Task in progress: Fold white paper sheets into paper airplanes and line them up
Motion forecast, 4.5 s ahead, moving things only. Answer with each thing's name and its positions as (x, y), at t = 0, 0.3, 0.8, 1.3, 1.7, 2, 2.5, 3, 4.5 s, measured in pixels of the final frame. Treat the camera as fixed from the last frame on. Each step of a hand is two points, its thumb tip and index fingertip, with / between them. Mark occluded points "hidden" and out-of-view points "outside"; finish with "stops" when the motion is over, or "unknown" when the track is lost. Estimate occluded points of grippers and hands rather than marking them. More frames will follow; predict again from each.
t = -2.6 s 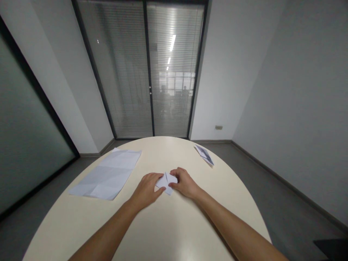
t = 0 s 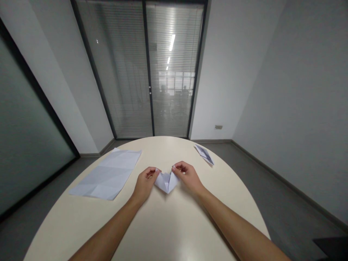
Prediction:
folded white paper boat: (166, 182) (165, 178) (165, 172) (164, 171) (165, 175) (167, 176) (166, 178) (165, 180) (166, 176)
left hand: (160, 171)/(160, 172) (156, 168)/(156, 170) (151, 167)/(151, 168) (148, 168)/(148, 169) (148, 174)/(151, 170) (163, 184)/(165, 174) (163, 189)/(165, 175) (162, 189)/(165, 175) (157, 181)/(155, 171)
right hand: (172, 168)/(173, 169) (175, 167)/(175, 167) (179, 166)/(179, 165) (182, 166)/(178, 164) (182, 170)/(178, 170) (183, 170)/(179, 169) (165, 188)/(166, 173) (167, 190)/(164, 174) (177, 179)/(178, 171)

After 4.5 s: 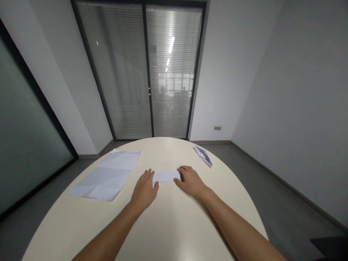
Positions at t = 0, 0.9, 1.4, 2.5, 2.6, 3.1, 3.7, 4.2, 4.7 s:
folded white paper boat: (165, 176) (176, 160) (187, 153) (192, 152) stops
white paper sheet: (107, 175) (107, 175) (107, 175) (107, 175) (107, 175) (106, 174) (108, 174) (151, 189) (159, 189)
left hand: (156, 181)/(154, 172) (155, 182)/(149, 167) (155, 182)/(150, 168) (156, 182)/(152, 169) (154, 180)/(149, 168) (139, 173)/(134, 167) (144, 172)/(138, 159) (184, 215)/(181, 194) (159, 185)/(156, 174)
right hand: (175, 179)/(177, 171) (193, 163)/(188, 161) (192, 168)/(193, 161) (189, 168)/(196, 159) (189, 168)/(196, 160) (189, 167)/(194, 159) (179, 172)/(178, 161) (178, 165)/(176, 161) (168, 179)/(166, 168)

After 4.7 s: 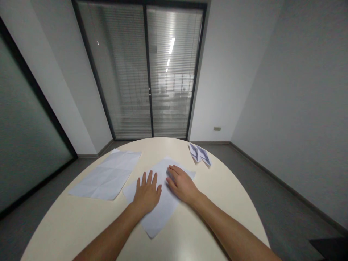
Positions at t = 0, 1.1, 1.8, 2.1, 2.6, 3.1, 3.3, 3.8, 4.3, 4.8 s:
white paper sheet: (160, 190) (165, 192) (161, 188) (160, 185) (161, 182) (158, 176) (161, 172) (159, 167) (160, 171) (168, 172)
right hand: (168, 179)/(167, 169) (167, 182)/(169, 170) (173, 175)/(178, 165) (165, 184)/(168, 168) (170, 187)/(176, 168) (164, 196)/(168, 172) (172, 184)/(176, 166) (154, 195)/(156, 175) (166, 184)/(172, 170) (174, 185)/(178, 171)

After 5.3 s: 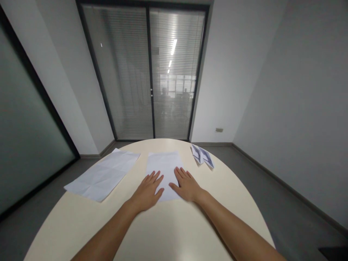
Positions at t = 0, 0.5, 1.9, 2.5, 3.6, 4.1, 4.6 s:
white paper sheet: (165, 173) (176, 195) (166, 169) stops
left hand: (163, 189)/(163, 176) (169, 205)/(173, 196) (165, 191)/(166, 181) (164, 189)/(165, 186) (154, 180)/(153, 175) (151, 174)/(149, 164) (150, 173)/(145, 162)
right hand: (169, 184)/(175, 170) (170, 188)/(166, 177) (173, 188)/(170, 176) (175, 186)/(172, 185) (183, 173)/(187, 178) (182, 170)/(188, 175) (182, 169)/(184, 172)

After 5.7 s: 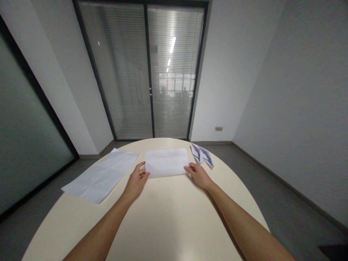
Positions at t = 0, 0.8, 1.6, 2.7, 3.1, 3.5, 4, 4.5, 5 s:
white paper sheet: (166, 163) (166, 174) (170, 188) (169, 177) (170, 177) (164, 177) (168, 180) (171, 185) (166, 181)
left hand: (150, 172)/(146, 163) (151, 176)/(149, 163) (166, 194)/(167, 180) (165, 191)/(168, 179) (163, 190)/(165, 178) (155, 182)/(157, 175) (159, 187)/(163, 179) (164, 188)/(166, 182) (163, 186)/(161, 175)
right hand: (185, 167)/(191, 173) (183, 170)/(182, 174) (172, 186)/(172, 173) (169, 179)/(172, 166) (180, 175)/(184, 164) (172, 188)/(171, 172) (175, 181)/(175, 169) (174, 181)/(174, 169) (170, 191)/(169, 174)

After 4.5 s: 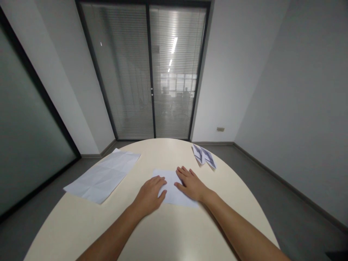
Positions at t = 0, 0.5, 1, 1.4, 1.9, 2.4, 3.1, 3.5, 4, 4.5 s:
white paper sheet: (172, 187) (167, 183) (168, 183) (166, 180) (167, 179) (167, 180) (167, 178) (167, 174) (166, 174) (169, 183)
left hand: (165, 190)/(167, 184) (164, 188)/(162, 177) (165, 189)/(164, 176) (164, 188)/(162, 177) (165, 192)/(167, 184) (165, 193)/(167, 185) (166, 190)/(166, 183) (160, 184)/(164, 183) (154, 173)/(154, 173) (149, 171)/(152, 167)
right hand: (175, 184)/(176, 170) (171, 193)/(170, 176) (172, 193)/(171, 175) (173, 195)/(167, 182) (174, 195)/(169, 182) (174, 195)/(169, 183) (174, 191)/(169, 186) (177, 180)/(175, 182) (183, 173)/(180, 173) (185, 166)/(183, 166)

